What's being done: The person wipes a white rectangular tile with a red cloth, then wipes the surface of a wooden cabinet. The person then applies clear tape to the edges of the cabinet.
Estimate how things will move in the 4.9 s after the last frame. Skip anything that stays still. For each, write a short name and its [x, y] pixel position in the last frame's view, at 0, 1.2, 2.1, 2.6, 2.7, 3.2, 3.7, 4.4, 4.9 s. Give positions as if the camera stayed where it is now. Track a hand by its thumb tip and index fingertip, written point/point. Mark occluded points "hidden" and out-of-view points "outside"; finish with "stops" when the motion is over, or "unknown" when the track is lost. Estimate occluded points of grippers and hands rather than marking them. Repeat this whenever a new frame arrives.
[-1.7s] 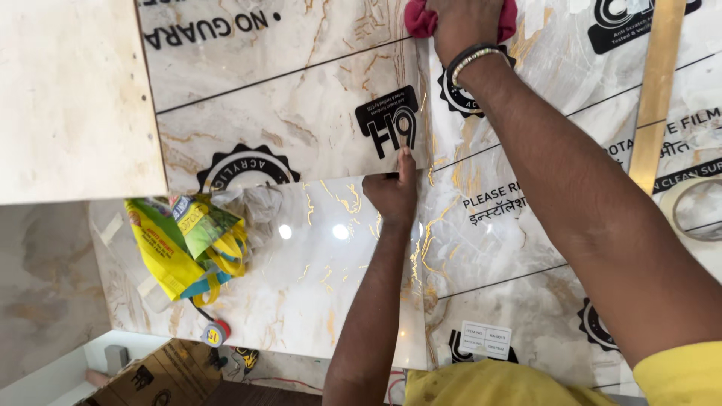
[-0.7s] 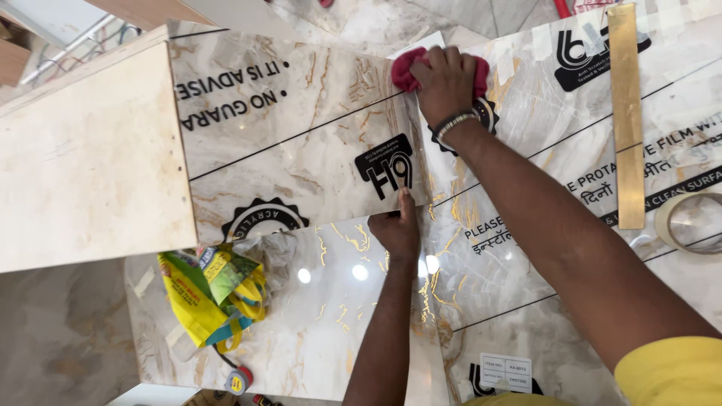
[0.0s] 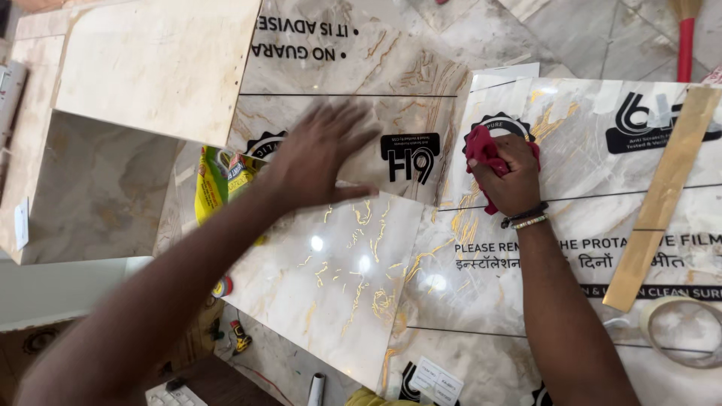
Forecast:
red cloth: [494, 156] [535, 135] [520, 142] [452, 178] [453, 177] [454, 177] [462, 176] [539, 142] [531, 143]
left hand: [373, 199]/[375, 137] [389, 173]/[412, 103] [408, 171]/[427, 101] [452, 79]/[443, 64] [450, 76]/[445, 61] [446, 77]/[446, 54] [457, 79]/[454, 52] [376, 186]/[401, 101] [385, 193]/[413, 107]
right hand: [474, 164]/[482, 151] [533, 142]/[530, 140] [506, 152]/[506, 148] [428, 199]/[435, 169] [428, 198]/[435, 168] [429, 202]/[435, 167] [440, 208]/[449, 171] [571, 132]/[536, 137] [536, 135]/[530, 123]

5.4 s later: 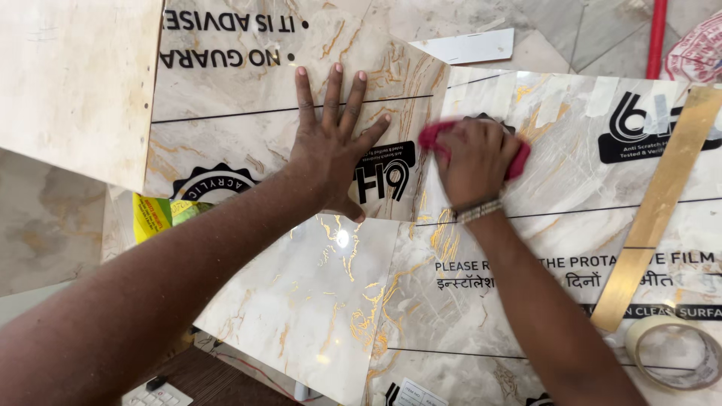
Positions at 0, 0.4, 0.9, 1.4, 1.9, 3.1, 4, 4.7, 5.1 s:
red cloth: [472, 147] [463, 177] [473, 131] [493, 358] [441, 251] [415, 79] [336, 214] [393, 85] [403, 79]
left hand: [356, 223]/[387, 117] [356, 221]/[391, 115] [358, 217]/[394, 114] [443, 276]/[429, 242] [393, 217]/[383, 222] [395, 217]/[385, 228] [319, 250]/[317, 246] [315, 221]/[308, 203] [332, 208]/[332, 208]
right hand: [439, 147]/[445, 140] [436, 175]/[435, 174] [445, 132]/[444, 131] [486, 345]/[497, 333] [445, 226]/[454, 215] [404, 51]/[413, 34] [355, 216]/[338, 198] [385, 50]/[401, 28] [378, 31]/[397, 20]

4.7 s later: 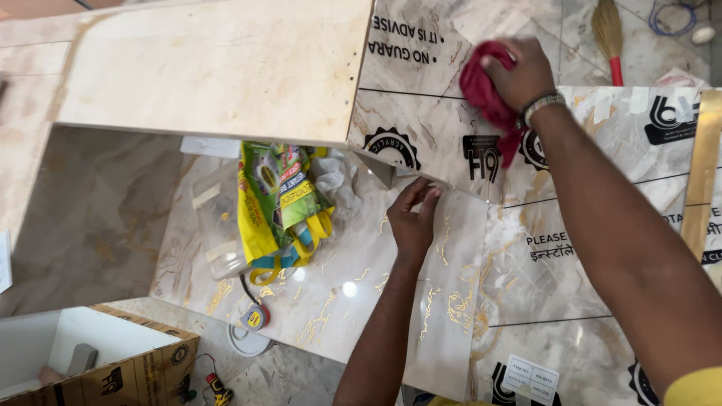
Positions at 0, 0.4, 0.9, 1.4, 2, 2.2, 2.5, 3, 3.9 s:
red cloth: [487, 90] [487, 91] [499, 160] [396, 109] [372, 115] [479, 143] [487, 199] [494, 203] [509, 206]
left hand: [435, 193]/[427, 179] [439, 188]/[437, 190] [466, 181]/[459, 176] [446, 203]/[435, 192] [443, 203]/[432, 197] [439, 202]/[430, 192] [421, 191]/[416, 182] [404, 162]/[399, 156] [401, 139]/[402, 146]
right hand: [487, 63]/[495, 50] [471, 56]/[480, 51] [503, 142]/[505, 119] [394, 108]/[402, 69] [374, 114]/[371, 76] [466, 131]/[473, 98] [484, 198]/[485, 165] [492, 205]/[488, 173] [504, 206]/[498, 181]

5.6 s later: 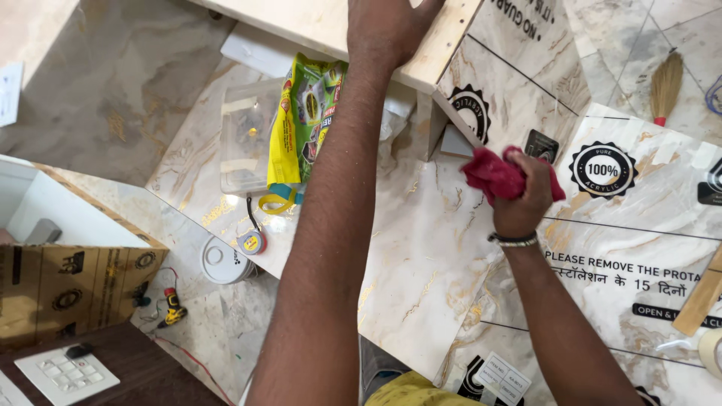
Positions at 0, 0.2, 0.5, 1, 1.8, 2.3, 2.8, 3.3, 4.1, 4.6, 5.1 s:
red cloth: [503, 177] [536, 207] [458, 128] [539, 193] [552, 126] [574, 79] [520, 279] [521, 279] [565, 305] stops
roll of masking tape: [713, 353] [713, 353] [713, 353] [713, 353] [713, 353] [713, 353] [713, 353] [713, 353] outside [423, 344] [382, 348]
right hand: [499, 169]/[515, 159] [536, 200]/[562, 180] [459, 121]/[478, 105] [575, 178]/[605, 159] [565, 108]/[596, 92] [583, 65]/[606, 55] [540, 280]/[549, 260] [550, 281]/[558, 259] [699, 387]/outside [415, 383]/[416, 360] [385, 373]/[389, 344]

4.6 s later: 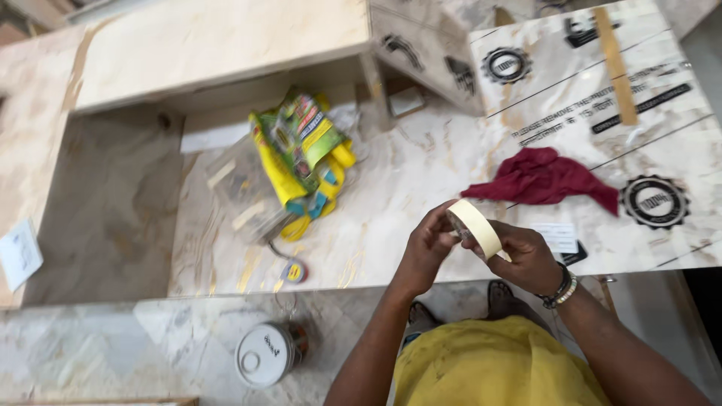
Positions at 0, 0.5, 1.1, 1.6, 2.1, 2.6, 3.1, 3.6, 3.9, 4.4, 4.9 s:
roll of masking tape: [474, 230] [447, 249] [477, 137] [480, 135] [482, 138] [484, 136] [482, 138] [486, 146] [467, 176] [445, 195] [442, 222]
left hand: [450, 235]/[454, 205] [446, 267]/[429, 225] [385, 64]/[389, 40] [381, 35]/[381, 19] [381, 36]/[378, 23] [390, 38]/[388, 17] [389, 44]/[391, 26] [391, 45]/[394, 40] [448, 143]/[433, 137] [462, 176]/[460, 156] [447, 196]/[439, 190]
right hand: [487, 254]/[477, 235] [462, 262]/[450, 242] [479, 126]/[484, 110] [484, 117]/[485, 106] [487, 115]/[486, 106] [488, 114]/[487, 102] [487, 113]/[486, 107] [498, 124]/[494, 119] [477, 162]/[479, 152] [450, 183]/[448, 173] [438, 210]/[431, 198]

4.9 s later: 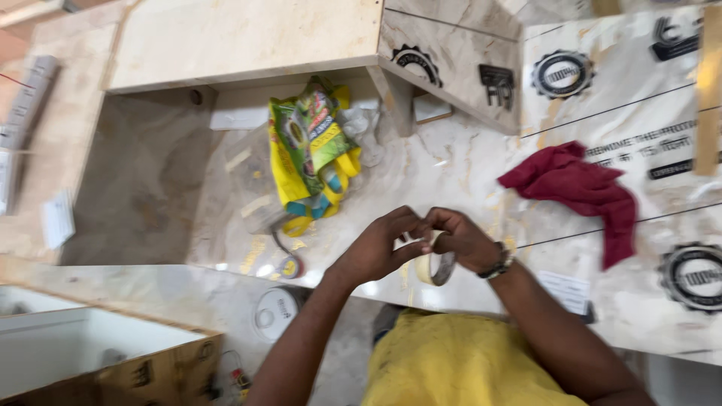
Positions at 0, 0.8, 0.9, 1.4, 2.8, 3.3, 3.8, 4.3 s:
roll of masking tape: [434, 259] [432, 319] [426, 309] [417, 232] [368, 110] [375, 155] [414, 178] [414, 139]
left hand: [429, 248]/[424, 239] [402, 317]/[398, 310] [394, 304]/[390, 296] [423, 241]/[407, 212] [398, 71]/[399, 54] [398, 70]/[407, 49] [416, 77]/[412, 24] [451, 94]/[443, 88]
right hand: [433, 246]/[428, 231] [424, 301]/[414, 295] [422, 296]/[408, 284] [419, 252]/[421, 207] [395, 79]/[384, 86] [398, 131]/[385, 124] [425, 167]/[414, 145] [432, 111]/[426, 104]

